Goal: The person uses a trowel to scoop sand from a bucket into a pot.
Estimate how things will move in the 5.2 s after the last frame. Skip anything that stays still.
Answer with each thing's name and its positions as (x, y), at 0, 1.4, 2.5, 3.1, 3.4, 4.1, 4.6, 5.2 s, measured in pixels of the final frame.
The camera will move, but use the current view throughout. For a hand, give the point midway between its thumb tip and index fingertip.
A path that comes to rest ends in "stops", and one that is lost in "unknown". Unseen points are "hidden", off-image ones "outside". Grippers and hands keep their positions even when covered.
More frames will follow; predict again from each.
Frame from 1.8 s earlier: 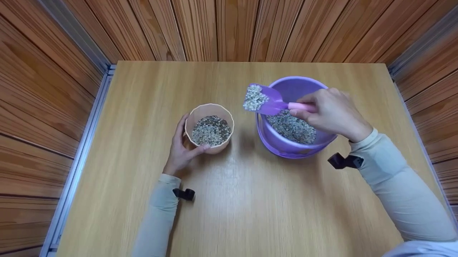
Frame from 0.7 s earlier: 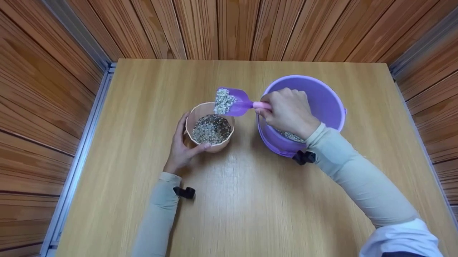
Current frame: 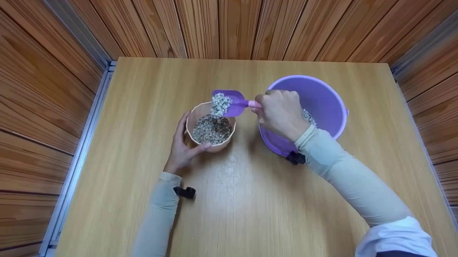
purple trowel with pink handle: (239, 104) (235, 98) (249, 107) (266, 105) (280, 103) (307, 102) (319, 101) (312, 107)
right hand: (260, 108) (256, 96) (269, 114) (285, 112) (299, 112) (328, 111) (340, 109) (334, 109)

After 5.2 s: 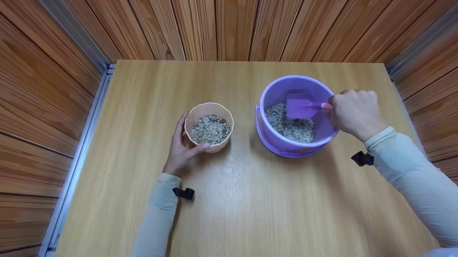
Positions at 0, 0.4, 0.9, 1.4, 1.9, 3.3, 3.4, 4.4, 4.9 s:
purple trowel with pink handle: (309, 106) (305, 111) (299, 119) (296, 122) (291, 126) (290, 119) (292, 116) (303, 108) (298, 105)
right hand: (330, 109) (328, 112) (326, 119) (318, 123) (307, 129) (311, 122) (312, 122) (322, 115) (318, 112)

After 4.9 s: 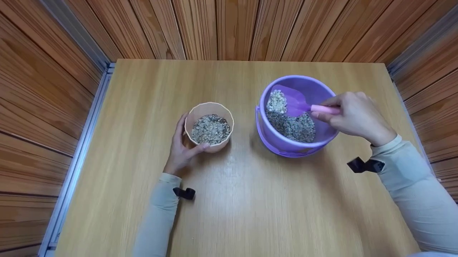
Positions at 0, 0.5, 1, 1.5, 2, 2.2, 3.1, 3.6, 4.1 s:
purple trowel with pink handle: (298, 105) (281, 105) (256, 107) (244, 103) (242, 104) (241, 103) (236, 99) (240, 100) (257, 99)
right hand: (318, 112) (298, 112) (274, 113) (263, 109) (263, 108) (260, 106) (257, 96) (261, 105) (277, 108)

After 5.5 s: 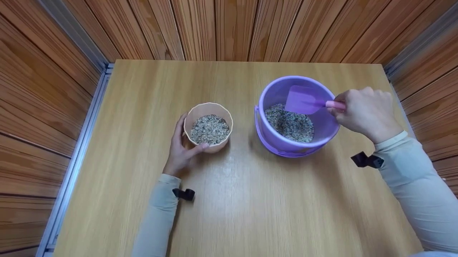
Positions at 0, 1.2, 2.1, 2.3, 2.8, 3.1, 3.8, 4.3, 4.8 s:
purple trowel with pink handle: (313, 102) (303, 120) (296, 123) (294, 124) (290, 126) (288, 126) (286, 121) (288, 120) (293, 117)
right hand: (334, 109) (325, 119) (312, 124) (310, 126) (305, 128) (301, 129) (305, 124) (305, 126) (309, 123)

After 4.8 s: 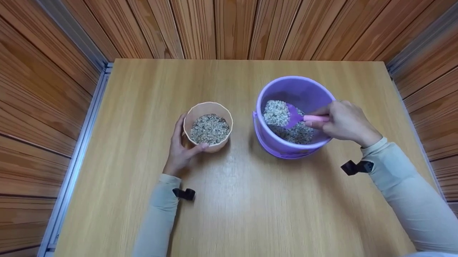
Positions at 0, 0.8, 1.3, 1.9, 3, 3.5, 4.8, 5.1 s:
purple trowel with pink handle: (293, 116) (302, 107) (305, 102) (298, 101) (242, 113) (229, 122) (228, 126) (227, 126)
right hand: (309, 122) (320, 115) (324, 110) (318, 108) (260, 118) (249, 127) stops

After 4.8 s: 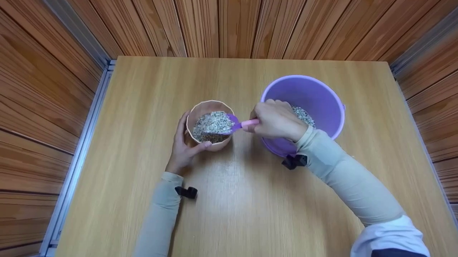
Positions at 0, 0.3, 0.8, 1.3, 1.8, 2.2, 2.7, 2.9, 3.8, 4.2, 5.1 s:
purple trowel with pink handle: (230, 124) (230, 124) (230, 126) (230, 127) (229, 120) (228, 120) (226, 119) (224, 118) (248, 105) (294, 95) (319, 125)
right hand: (252, 129) (251, 129) (252, 131) (251, 133) (249, 123) (247, 120) (247, 117) (245, 113) (268, 108) (315, 103) (343, 118)

